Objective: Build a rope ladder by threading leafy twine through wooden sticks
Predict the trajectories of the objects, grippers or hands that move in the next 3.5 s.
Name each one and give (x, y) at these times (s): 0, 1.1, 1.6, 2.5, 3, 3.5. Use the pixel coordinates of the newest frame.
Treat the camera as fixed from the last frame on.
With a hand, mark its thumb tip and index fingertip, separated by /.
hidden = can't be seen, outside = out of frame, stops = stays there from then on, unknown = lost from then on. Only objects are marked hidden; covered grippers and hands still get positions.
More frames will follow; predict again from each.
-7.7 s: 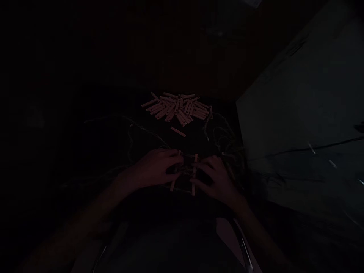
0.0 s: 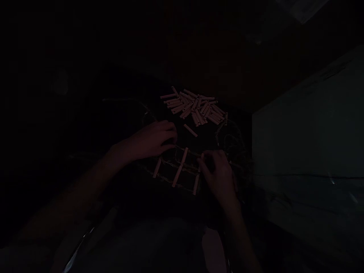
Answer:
leafy twine ladder with wooden rungs: (192, 159) (199, 155) (201, 154) (183, 148) (179, 157) (157, 160)
left hand: (176, 147)/(175, 144) (184, 143)/(173, 137) (186, 157)/(187, 135) (183, 135)/(183, 132) (184, 167)/(189, 153) (151, 143)/(157, 130)
right hand: (201, 159)/(203, 155) (210, 158)/(218, 150) (212, 157)/(220, 148) (204, 159)/(210, 150) (169, 169)/(175, 148) (148, 172)/(151, 178)

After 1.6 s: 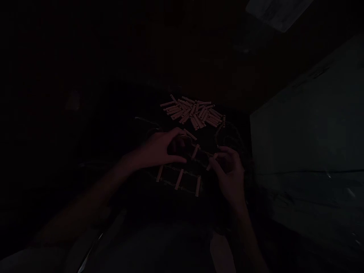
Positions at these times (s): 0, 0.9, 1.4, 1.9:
leafy twine ladder with wooden rungs: (201, 156) (182, 151) (178, 160) (159, 163)
left hand: (186, 160)/(187, 139) (182, 140)/(182, 137) (183, 168)/(186, 155) (153, 149)/(158, 137)
right hand: (211, 158)/(219, 150) (204, 161)/(210, 152) (170, 172)/(174, 151) (151, 175)/(155, 180)

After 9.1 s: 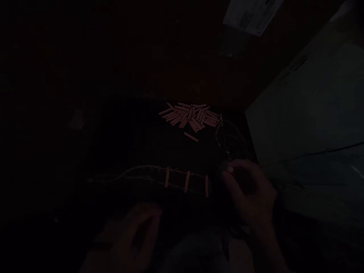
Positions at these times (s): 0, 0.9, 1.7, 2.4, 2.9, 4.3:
leafy twine ladder with wooden rungs: (227, 170) (180, 175) (203, 122) (186, 154) (191, 157) (197, 162)
right hand: (224, 173)/(226, 168) (180, 181)/(180, 175) (253, 115)/(252, 100) (207, 163)/(204, 159) (208, 162)/(205, 154) (204, 200)/(206, 169)

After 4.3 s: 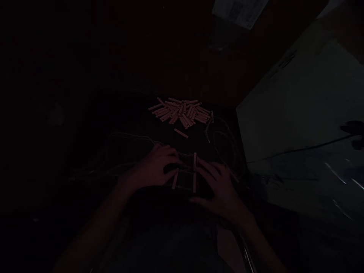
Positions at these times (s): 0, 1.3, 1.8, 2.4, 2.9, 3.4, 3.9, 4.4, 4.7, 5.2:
left hand: (179, 170)/(184, 167) (183, 166)/(185, 165) (179, 161)/(180, 162) (184, 162)/(186, 163) (188, 169)/(189, 165) (177, 161)/(180, 159) (172, 162)/(174, 162) stops
right hand: (191, 197)/(194, 167) (199, 167)/(196, 158) (195, 157)/(194, 154) (195, 158)/(194, 152) (192, 173)/(193, 162) (191, 171)/(192, 164) (193, 165)/(190, 164) stops

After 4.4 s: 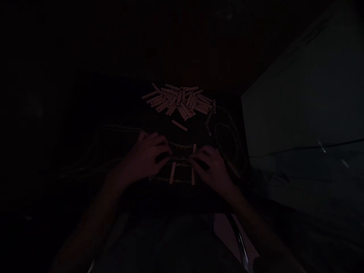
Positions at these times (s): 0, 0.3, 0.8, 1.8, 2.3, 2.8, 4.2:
right hand: (192, 159)/(189, 159) (192, 159)/(189, 160) (191, 159)/(189, 159) (194, 156)/(196, 152) (194, 157)/(195, 152) (190, 157)/(189, 153) (178, 160)/(178, 160)

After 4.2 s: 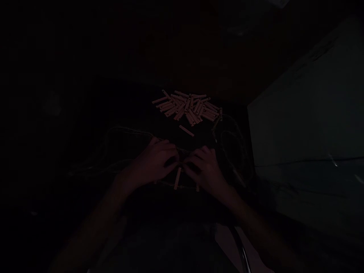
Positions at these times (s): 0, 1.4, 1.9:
leafy twine ladder with wooden rungs: (183, 154) (177, 157) (166, 153)
left hand: (177, 162)/(177, 163) (172, 145)/(160, 153) (107, 117)/(105, 126)

